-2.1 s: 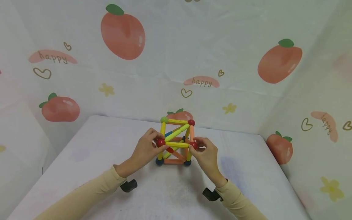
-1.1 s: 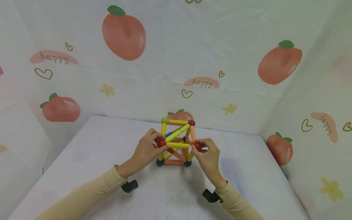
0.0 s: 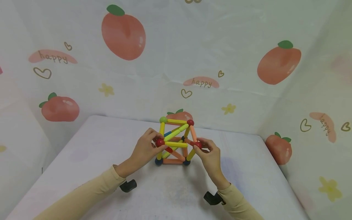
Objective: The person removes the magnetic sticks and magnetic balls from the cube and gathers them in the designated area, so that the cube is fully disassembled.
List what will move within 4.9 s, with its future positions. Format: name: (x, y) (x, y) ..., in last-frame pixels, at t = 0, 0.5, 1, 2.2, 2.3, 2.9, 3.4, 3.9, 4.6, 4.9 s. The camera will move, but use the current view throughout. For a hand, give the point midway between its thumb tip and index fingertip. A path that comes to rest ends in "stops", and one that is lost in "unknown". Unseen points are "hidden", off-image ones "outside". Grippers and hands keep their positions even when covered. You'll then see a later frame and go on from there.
red magnetic ball: (198, 145) (196, 145) (196, 145) (211, 140) (212, 142) (211, 141) (211, 137) (209, 142) (210, 139) (209, 137)
short red magnetic stick: (193, 143) (191, 143) (190, 144) (207, 148) (210, 152) (211, 150) (210, 146) (209, 151) stops
right hand: (194, 143) (192, 145) (191, 145) (208, 137) (209, 138) (209, 141) (209, 138) (208, 143) (208, 141) (208, 138)

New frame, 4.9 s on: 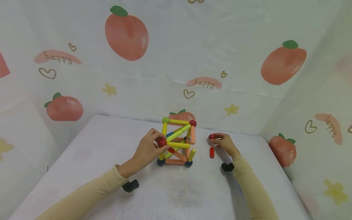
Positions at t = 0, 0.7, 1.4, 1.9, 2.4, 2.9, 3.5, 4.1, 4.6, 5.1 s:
yellow magnetic stick: (178, 145) (178, 145) (178, 145) (178, 145) (173, 144) (174, 144) (174, 145) (184, 141) (208, 147) (214, 167)
right hand: (210, 139) (209, 138) (212, 135) (190, 129) (171, 146) (169, 146) (169, 147) (178, 142) (201, 142) (210, 160)

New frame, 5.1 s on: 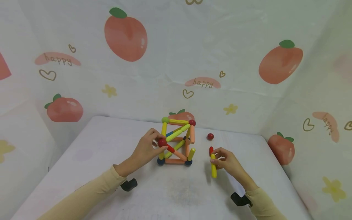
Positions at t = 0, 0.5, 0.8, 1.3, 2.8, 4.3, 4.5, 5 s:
yellow magnetic stick: (213, 166) (214, 181) stops
yellow magnetic stick: (191, 155) (191, 155) (191, 155) (191, 155) (192, 151) (221, 179) (221, 182) (220, 182)
right hand: (210, 159) (210, 174) (210, 175) (210, 176) (189, 154) (219, 175) (218, 178) (217, 178)

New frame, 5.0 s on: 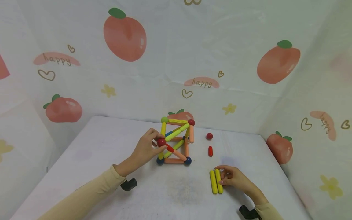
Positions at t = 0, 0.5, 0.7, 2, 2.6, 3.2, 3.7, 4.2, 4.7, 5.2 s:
peach magnetic stick: (191, 134) (191, 134) (191, 134) (191, 134) (192, 135) (195, 137) (203, 145) (224, 170) (224, 180) (223, 181)
right hand: (216, 177) (215, 178) (215, 177) (198, 132) (189, 129) (191, 130) (200, 138) (222, 162) (221, 172) (220, 173)

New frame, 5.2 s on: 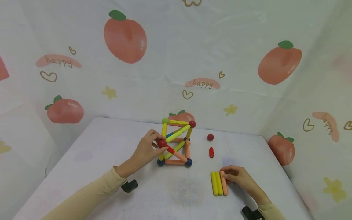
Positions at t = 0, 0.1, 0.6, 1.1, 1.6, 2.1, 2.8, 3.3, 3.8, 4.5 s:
peach magnetic stick: (188, 143) (188, 143) (188, 143) (188, 143) (188, 143) (188, 142) (196, 147) (221, 161) (229, 177) (230, 183)
right hand: (221, 174) (220, 174) (220, 175) (219, 175) (216, 153) (187, 141) (191, 142) (217, 152) (226, 169) (226, 175)

